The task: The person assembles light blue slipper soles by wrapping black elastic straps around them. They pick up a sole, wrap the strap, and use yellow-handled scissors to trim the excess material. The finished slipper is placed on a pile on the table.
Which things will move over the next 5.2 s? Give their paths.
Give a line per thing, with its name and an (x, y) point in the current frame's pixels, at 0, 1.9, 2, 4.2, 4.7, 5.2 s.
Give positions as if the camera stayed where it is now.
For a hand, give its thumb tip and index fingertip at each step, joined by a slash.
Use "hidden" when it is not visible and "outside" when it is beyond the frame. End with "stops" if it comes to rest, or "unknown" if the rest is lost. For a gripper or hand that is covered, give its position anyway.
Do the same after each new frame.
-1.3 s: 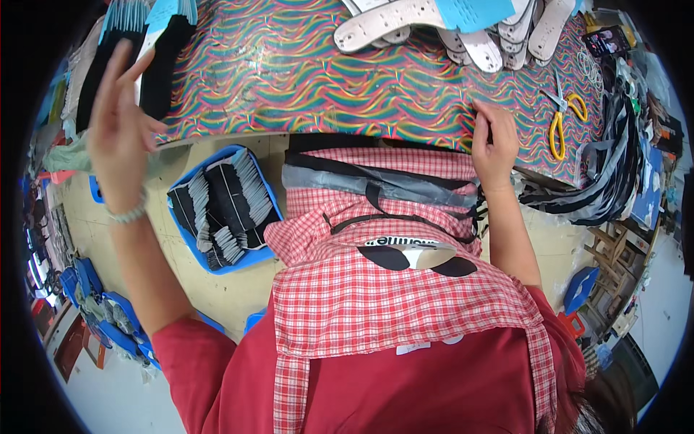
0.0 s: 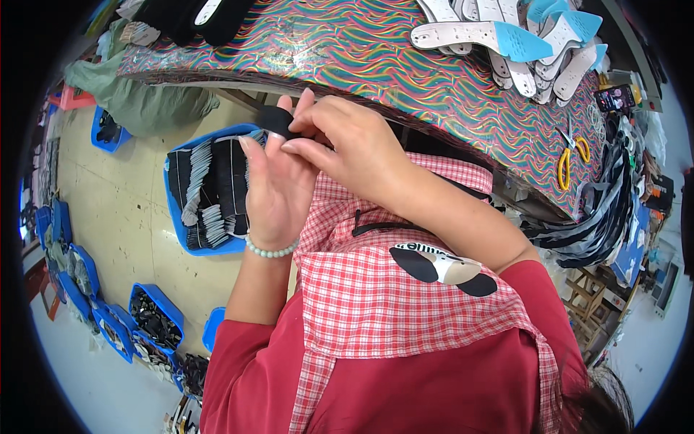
long black elastic strap: (278, 122) (304, 119) (303, 115) (502, 133) (337, 235) (663, 172)
left hand: (235, 135)/(292, 97) (302, 142)/(306, 122) (300, 143)/(304, 126) unknown
right hand: (296, 142)/(300, 128) (323, 130)/(321, 127) (323, 129)/(320, 125) (541, 308)/(543, 303) (535, 345)/(532, 351) (532, 246)/(515, 129)

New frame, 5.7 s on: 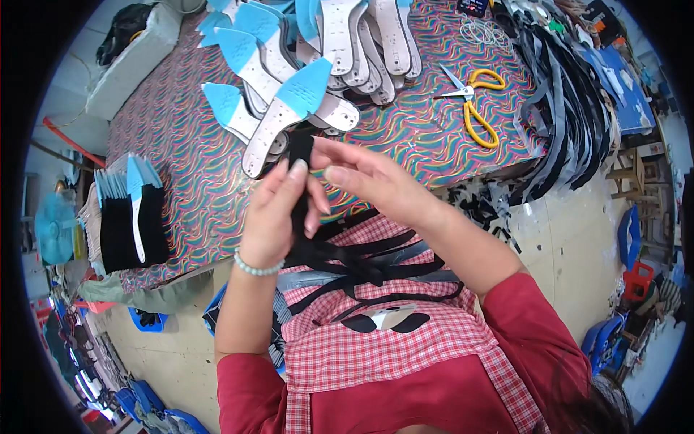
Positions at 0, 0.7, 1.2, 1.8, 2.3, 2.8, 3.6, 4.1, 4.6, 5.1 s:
light blue and white sole: (283, 114) (269, 175) (267, 216) (241, 225) (250, 217) (279, 181) (230, 225) (293, 237) (277, 214) (275, 231)
long black elastic strap: (304, 222) (328, 205) (321, 229) (291, 221) (308, 235) (323, 225) (331, 264) (333, 256) (323, 252) (341, 233)
left hand: (297, 161)/(322, 158) (257, 142)/(272, 140) (272, 212)/(269, 195) (235, 216)/(258, 164) (248, 197)/(259, 164) (292, 193)/(297, 175) (196, 209)/(211, 211) (293, 241)/(291, 218) (259, 203)/(271, 169) (216, 216)/(262, 190)
right hand: (334, 169)/(313, 154) (315, 156)/(309, 155) (299, 200)/(303, 189) (290, 217)/(281, 207) (307, 244)/(305, 237) (309, 192)/(310, 169) (303, 245)/(301, 213) (315, 238)/(292, 208) (296, 208)/(291, 195) (309, 235)/(308, 221)

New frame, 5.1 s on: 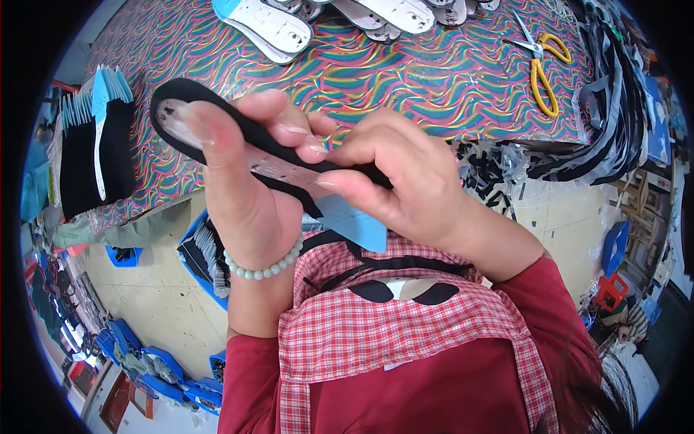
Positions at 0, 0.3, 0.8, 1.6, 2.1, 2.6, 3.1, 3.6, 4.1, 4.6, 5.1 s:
yellow-handled scissors: (541, 60) (541, 60) (541, 60) (529, 79) (398, 197) (516, 62) (449, 47) (449, 47) (499, 81) (538, 78) (538, 78)
light blue and white sole: (276, 168) (263, 176) (228, 220) (291, 132) (283, 163) (267, 124) (273, 141) (287, 277) (164, 83) stops
long black elastic strap: (374, 179) (365, 240) (363, 195) (401, 201) (355, 204) (405, 205) (405, 205) (405, 205) (405, 205) (336, 131) (361, 51)
left hand: (176, 146)/(268, 95) (246, 144)/(297, 116) (243, 233)/(256, 216) (273, 89)/(295, 74) (269, 103)/(302, 87) (312, 88)/(332, 92) (338, 117)/(347, 92) (205, 365)/(288, 123) (277, 104)/(270, 97) outside outside
right hand: (333, 179)/(335, 157) (339, 160)/(334, 150) (411, 138)/(393, 114) (533, 98)/(543, 69) (375, 242)/(364, 145) (511, 85)/(505, 53) (356, 153)/(369, 142) (332, 219)/(318, 214) (540, 89)/(539, 77) (328, 69)/(336, 49) outside

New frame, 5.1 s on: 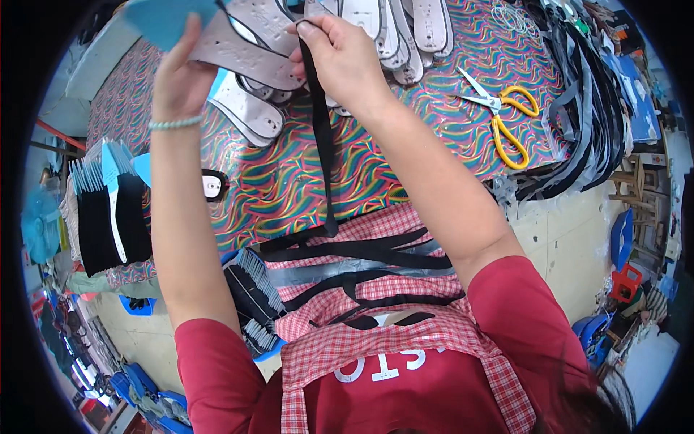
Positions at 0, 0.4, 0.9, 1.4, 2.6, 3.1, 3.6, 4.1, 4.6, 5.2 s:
light blue and white sole: (211, 38) (222, 180) (284, 265) (234, 270) (284, 207) (225, 247) (237, 263) (292, 257) (239, 298) (235, 278)
long black elastic strap: (324, 146) (341, 213) (339, 243) (305, 224) (334, 248) (335, 244) (346, 262) (346, 269) (308, 277) (311, 241)
left hand: (196, 19)/(209, 4) (216, 91)/(239, 75) (285, 217)/(289, 199) (213, 238)/(246, 151) (306, 190)/(315, 166) (231, 194)/(285, 201) (179, 211)/(204, 217) (297, 241)/(296, 221) (259, 294)/(258, 270) (248, 247)/(257, 203)
right hand: (309, 32)/(299, 37) (324, 118)/(312, 113) (327, 207)/(328, 193) (316, 222)/(310, 225) (318, 167)/(317, 156) (325, 206)/(309, 160) (318, 256)/(321, 217) (355, 223)/(326, 196) (283, 274)/(255, 210) (290, 246)/(286, 232)

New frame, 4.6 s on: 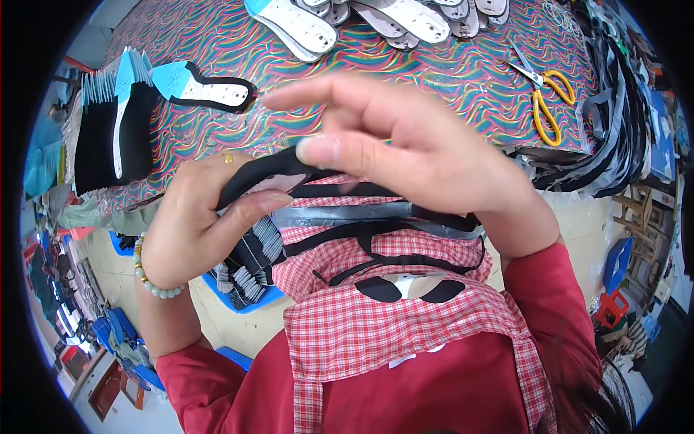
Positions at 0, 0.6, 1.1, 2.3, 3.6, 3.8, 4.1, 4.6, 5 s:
light blue and white sole: (266, 179) (291, 156) (294, 156) (96, 172) (331, 101) (319, 115) (326, 146) (168, 104) (187, 91)
long black elastic strap: (342, 190) (362, 144) (353, 160) (301, 184) (405, 90) (405, 90) (405, 90) (405, 90) (347, 140)
left hand: (276, 206)/(280, 178) (285, 132)/(298, 99) (214, 115)/(292, 105) (100, 160)/(107, 140) (384, 95)/(390, 94) (371, 109)/(370, 67) (146, 117)/(259, 3) (239, 158)/(236, 50) (247, 28)/(231, 19)
right hand: (328, 162)/(304, 93) (330, 147)/(328, 131) (342, 173)/(356, 153) (540, 117)/(550, 90) (408, 137)/(404, 138) (396, 150)/(391, 142) (375, 152)/(370, 161) (410, 120)/(397, 97) (372, 164)/(351, 164)

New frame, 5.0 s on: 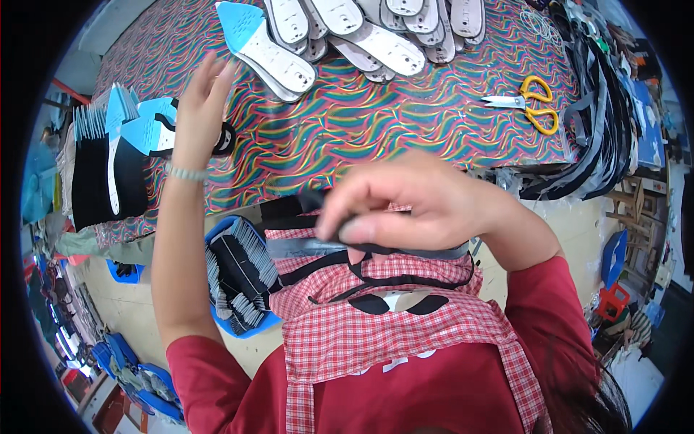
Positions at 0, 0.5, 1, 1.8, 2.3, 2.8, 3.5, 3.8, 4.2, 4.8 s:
light blue and white sole: (262, 48) (248, 31) (286, 12) (375, 103) (206, 134) (305, 202) (283, 254) (225, 323) (205, 242) (286, 181)
light blue and white sole: (267, 74) (243, 64) (274, 51) (266, 35) (261, 55) stops
long black elastic strap: (320, 206) (383, 123) (385, 129) (421, 170) (341, 140) (373, 219) (409, 185) (467, 305) (285, 306) (348, 203)
left hand: (222, 70)/(207, 59) outside outside outside (189, 138)/(197, 104) (290, 201)/(298, 169) (275, 255)/(313, 234) (217, 324)/(237, 310) (180, 244)/(198, 219) (281, 177)/(286, 159)
right hand: (349, 219)/(329, 219) (376, 57)/(333, 33) (329, 54)/(302, 25) (439, 138)/(420, 114) (264, 67)/(261, 55) (323, 161)/(288, 134) (523, 42)/(504, 23) unknown

